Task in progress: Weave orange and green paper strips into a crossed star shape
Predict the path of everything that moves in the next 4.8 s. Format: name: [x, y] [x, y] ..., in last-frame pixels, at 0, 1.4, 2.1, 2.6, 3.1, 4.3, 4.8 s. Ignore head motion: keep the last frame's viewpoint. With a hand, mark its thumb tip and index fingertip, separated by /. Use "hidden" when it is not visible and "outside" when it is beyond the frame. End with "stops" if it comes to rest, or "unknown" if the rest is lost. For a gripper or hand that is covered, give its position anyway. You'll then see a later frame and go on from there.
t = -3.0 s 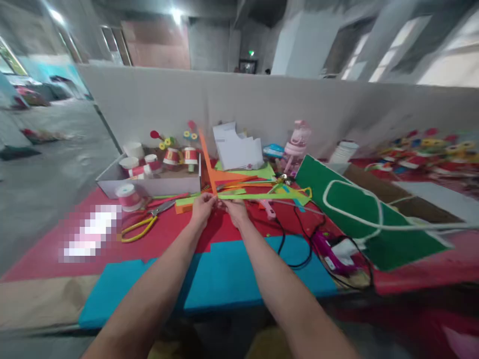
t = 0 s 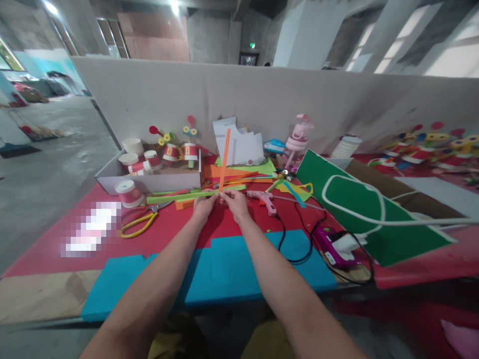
orange paper strip: [225, 161] [230, 163] [236, 166] [250, 173] [250, 183] stops
green paper strip: [183, 196] [185, 191] [186, 178] [203, 171] [210, 172] [211, 175] [211, 179]

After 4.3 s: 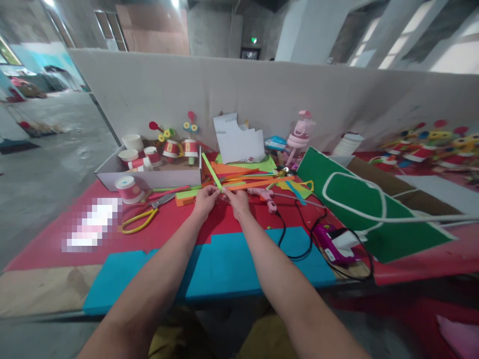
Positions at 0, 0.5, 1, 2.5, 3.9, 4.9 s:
orange paper strip: [253, 183] [251, 181] [256, 186] [199, 216] [188, 196] [181, 184]
green paper strip: [212, 172] [212, 175] [214, 153] [212, 172] [226, 166] [237, 157]

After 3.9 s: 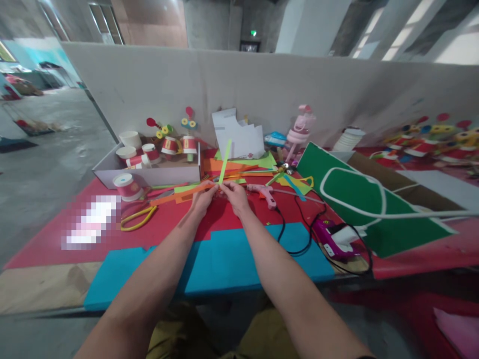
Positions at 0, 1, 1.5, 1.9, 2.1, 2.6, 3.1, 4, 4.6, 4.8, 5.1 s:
orange paper strip: [187, 193] [179, 181] [191, 162] [191, 164] [193, 162] [196, 158] [201, 157] [204, 153] [205, 155] stops
green paper strip: [225, 163] [236, 153] [245, 161] [242, 166] [242, 166] [245, 170] [247, 174] [250, 177] [252, 182] [254, 185] [189, 202]

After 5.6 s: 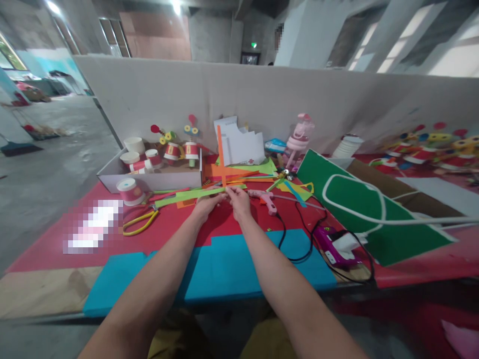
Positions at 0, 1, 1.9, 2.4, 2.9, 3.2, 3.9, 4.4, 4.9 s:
orange paper strip: [222, 157] [223, 157] [251, 171] [253, 176] [240, 162] [248, 163] [256, 158] [285, 171] [253, 185]
green paper strip: [189, 196] [183, 195] [199, 161] [202, 162] [193, 170] [194, 170] [206, 182] [228, 162] [211, 157]
left hand: [226, 194]/[223, 192] [220, 189]/[216, 193] [220, 188]/[217, 193] [224, 192]/[217, 196] [220, 189]/[216, 195] [223, 190]/[219, 195] [198, 177]/[197, 181] [185, 173]/[187, 174] [223, 191]/[219, 193]
right hand: [225, 187]/[226, 188] [220, 190]/[220, 191] [221, 189]/[224, 191] [226, 185]/[227, 192] [229, 183]/[227, 186] [222, 188]/[222, 191] [236, 185]/[236, 189] [251, 181]/[249, 186] [221, 188]/[222, 191]

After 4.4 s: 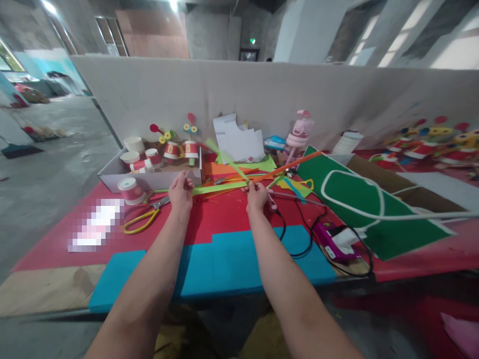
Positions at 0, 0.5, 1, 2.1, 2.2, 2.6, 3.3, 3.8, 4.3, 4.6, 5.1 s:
orange paper strip: [284, 168] [253, 183] [249, 177] [188, 187] [188, 185] [185, 185] [187, 183] [190, 182] [192, 175] [203, 166] [207, 164]
green paper strip: [228, 161] [211, 155] [202, 157] [226, 153] [228, 152] [230, 156] [222, 161] [226, 157] [236, 160] [248, 168] [248, 176]
left hand: [185, 172]/[187, 172] [222, 188]/[219, 191] [219, 187]/[216, 190] [222, 191]/[220, 191] [223, 191]/[222, 192] [219, 188]/[217, 189] stops
right hand: [251, 178]/[249, 184] [221, 186]/[222, 189] [220, 187]/[222, 189] [222, 186]/[224, 185] [222, 186]/[224, 186] [220, 187]/[221, 188] [217, 192]/[217, 188] [218, 191]/[220, 190] stops

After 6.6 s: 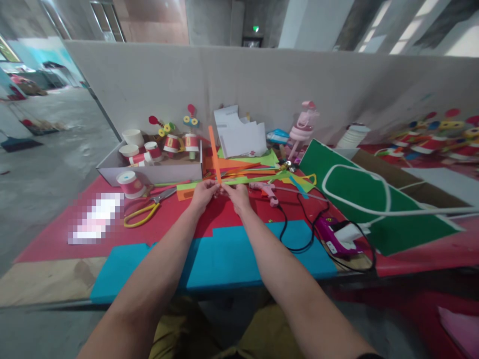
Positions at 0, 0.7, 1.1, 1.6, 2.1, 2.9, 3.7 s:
orange paper strip: [215, 155] [210, 153] [214, 152] [222, 151] [226, 149] [229, 151] [245, 161]
green paper strip: [253, 179] [252, 175] [191, 196] [190, 185] [187, 185] [187, 184] [200, 160]

